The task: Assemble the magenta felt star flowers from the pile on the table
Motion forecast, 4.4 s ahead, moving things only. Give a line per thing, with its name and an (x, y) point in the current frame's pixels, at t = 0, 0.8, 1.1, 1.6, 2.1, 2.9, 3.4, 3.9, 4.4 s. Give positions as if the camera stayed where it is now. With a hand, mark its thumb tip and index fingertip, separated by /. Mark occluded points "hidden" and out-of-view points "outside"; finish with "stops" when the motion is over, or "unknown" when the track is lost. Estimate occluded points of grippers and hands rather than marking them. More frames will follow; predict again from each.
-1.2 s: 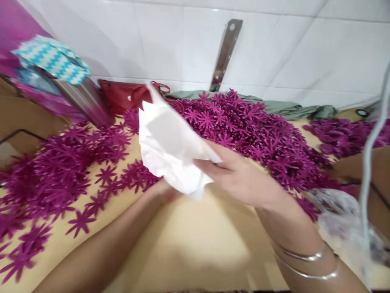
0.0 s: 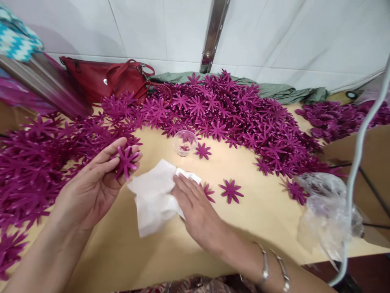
white paper sheets: (160, 195) (90, 170) (84, 170) (101, 167) stops
stack of magenta felt flowers: (126, 161) (141, 177) (155, 150) (168, 174) (167, 169) (183, 170) (186, 170) (187, 171) (203, 176)
left hand: (121, 158)/(125, 137) (128, 165)/(127, 136) (149, 149)/(151, 122) (167, 169)/(177, 161) (164, 168)/(175, 156) (182, 167)/(187, 160) (182, 169)/(188, 159) (184, 170)/(192, 158) (193, 176)/(195, 162)
right hand: (187, 203)/(171, 190) (122, 227)/(134, 184) (122, 193)/(114, 170) (212, 155)/(208, 152) (178, 151)/(180, 151) (187, 166)/(181, 161) (189, 189)/(184, 184) (199, 180)/(196, 171) (202, 175)/(203, 174)

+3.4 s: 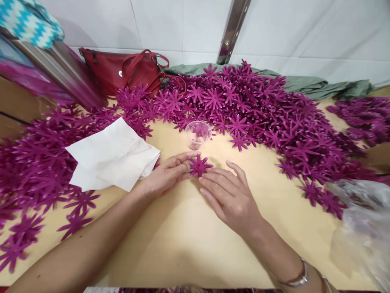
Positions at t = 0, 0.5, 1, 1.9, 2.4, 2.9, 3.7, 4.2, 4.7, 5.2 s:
stack of magenta felt flowers: (199, 166) (201, 167) (219, 174) (212, 173) (217, 174) (207, 165) (207, 166) (207, 164) (214, 168) (214, 171)
magenta felt flower: hidden hidden hidden hidden hidden (246, 154) (242, 161) (232, 168) (236, 165) (240, 162)
left hand: (196, 165)/(202, 154) (197, 166)/(206, 154) (208, 173)/(210, 158) (212, 174)/(217, 164) (213, 172)/(218, 168) (200, 160)/(203, 151) (200, 161)/(204, 153) (200, 160)/(203, 151) (210, 173)/(218, 157) (213, 178)/(219, 160)
right hand: (203, 187)/(197, 181) (214, 178)/(211, 168) (218, 173)/(219, 171) (217, 175)/(215, 169) (228, 171)/(224, 171) (261, 153)/(241, 154) (238, 158)/(238, 164) (218, 170)/(227, 163) (219, 171)/(220, 174) (222, 172)/(220, 172)

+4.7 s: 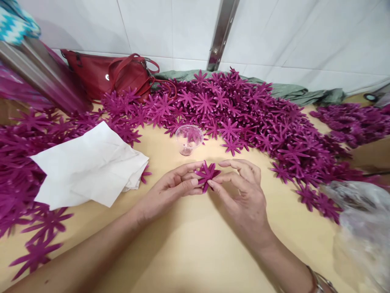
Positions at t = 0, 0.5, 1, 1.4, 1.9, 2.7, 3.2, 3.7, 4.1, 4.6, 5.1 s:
magenta felt flower: (230, 171) (234, 168) (238, 164) (236, 167) (237, 169) (213, 198) stops
magenta felt flower: hidden hidden hidden hidden hidden hidden hidden (234, 160) (225, 164) stops
left hand: (202, 181)/(210, 163) (206, 187)/(212, 166) (197, 175)/(200, 161) (197, 175)/(199, 162) (198, 176)/(200, 162) (203, 185)/(210, 165) (203, 183)/(209, 165) (197, 176)/(199, 161) (196, 175)/(199, 159) (204, 186)/(209, 166) (206, 187)/(210, 168)
right hand: (212, 178)/(213, 181) (215, 178)/(213, 179) (250, 155)/(236, 156) (234, 161)/(231, 161) (231, 164)/(228, 165) (209, 181)/(213, 176) (224, 171)/(223, 174) (255, 153)/(240, 155) (229, 170)/(234, 151) (211, 179)/(212, 181) (216, 178)/(213, 179)

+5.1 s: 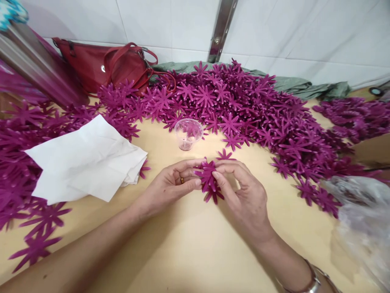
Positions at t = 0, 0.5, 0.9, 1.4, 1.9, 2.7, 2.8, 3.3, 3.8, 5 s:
stack of magenta felt flowers: (207, 173) (201, 167) (208, 172) (204, 174) (203, 170) (206, 175) (205, 174) stops
magenta felt flower: hidden hidden hidden (234, 159) (228, 166) hidden hidden hidden hidden hidden
left hand: (205, 182)/(210, 162) (196, 169)/(198, 154) (206, 181)/(210, 161) (202, 176)/(206, 159) (198, 171)/(200, 156) (204, 177)/(206, 161) (202, 174)/(204, 160) (203, 172)/(203, 159) (206, 177)/(207, 160) (206, 175)/(205, 160)
right hand: (216, 172)/(213, 174) (230, 164)/(226, 157) (210, 175)/(209, 171) (240, 156)/(234, 162) (237, 160)/(233, 152) (217, 170)/(215, 175) (231, 161)/(229, 165) (207, 175)/(211, 169) (210, 175)/(208, 174) (213, 173)/(212, 179)

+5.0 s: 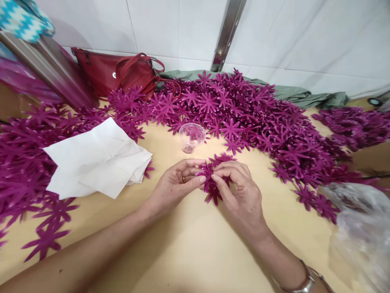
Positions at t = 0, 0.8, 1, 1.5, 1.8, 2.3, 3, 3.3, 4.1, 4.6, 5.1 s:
stack of magenta felt flowers: (207, 173) (203, 170) (203, 171) (202, 169) (206, 171) (208, 175) (208, 173) (209, 173) (200, 169) (208, 173) (208, 175)
magenta felt flower: hidden (243, 159) (239, 161) (230, 174) hidden hidden hidden hidden hidden hidden hidden
left hand: (208, 176)/(207, 163) (200, 168)/(197, 160) (200, 168)/(198, 158) (199, 167)/(197, 158) (203, 170)/(201, 161) (207, 177)/(207, 164) (208, 178)/(208, 164) (207, 176)/(206, 164) (197, 164)/(193, 160) (205, 174)/(202, 170) (204, 173)/(201, 170)
right hand: (214, 174)/(213, 180) (245, 155)/(241, 154) (234, 158)/(236, 166) (238, 159)/(229, 164) (217, 172)/(223, 164) (216, 174)/(215, 179) (209, 176)/(211, 175) (213, 176)/(210, 177) (229, 166)/(227, 161) (212, 175)/(210, 181) (218, 173)/(217, 177)

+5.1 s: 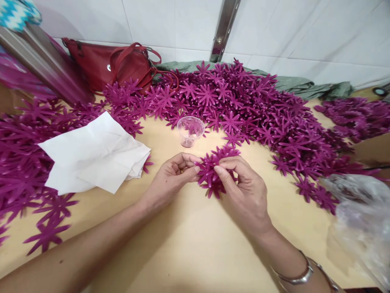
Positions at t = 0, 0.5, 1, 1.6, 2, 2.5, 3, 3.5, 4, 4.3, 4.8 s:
stack of magenta felt flowers: (207, 168) (206, 167) (206, 168) (205, 171) (199, 164) (199, 161) (199, 163) (198, 161) (198, 161) (199, 160) (205, 161)
magenta felt flower: hidden hidden hidden hidden (232, 154) (243, 151) (241, 152) (240, 157) (229, 157) (224, 159) hidden
left hand: (203, 166)/(200, 163) (202, 166)/(198, 162) (205, 170)/(205, 168) (203, 168)/(198, 171) (196, 160)/(190, 162) (194, 156)/(192, 154) (196, 158)/(193, 153) (194, 157)/(190, 152) (193, 156)/(191, 150) (193, 156)/(191, 150) (204, 166)/(199, 155)
right hand: (217, 166)/(216, 171) (207, 171)/(212, 164) (211, 171)/(207, 174) (212, 170)/(211, 179) (236, 152)/(235, 152) (240, 150)/(239, 153) (238, 149)/(237, 157) (231, 150)/(234, 155) (245, 146)/(234, 144) (247, 147)/(239, 149) (204, 169)/(207, 162)

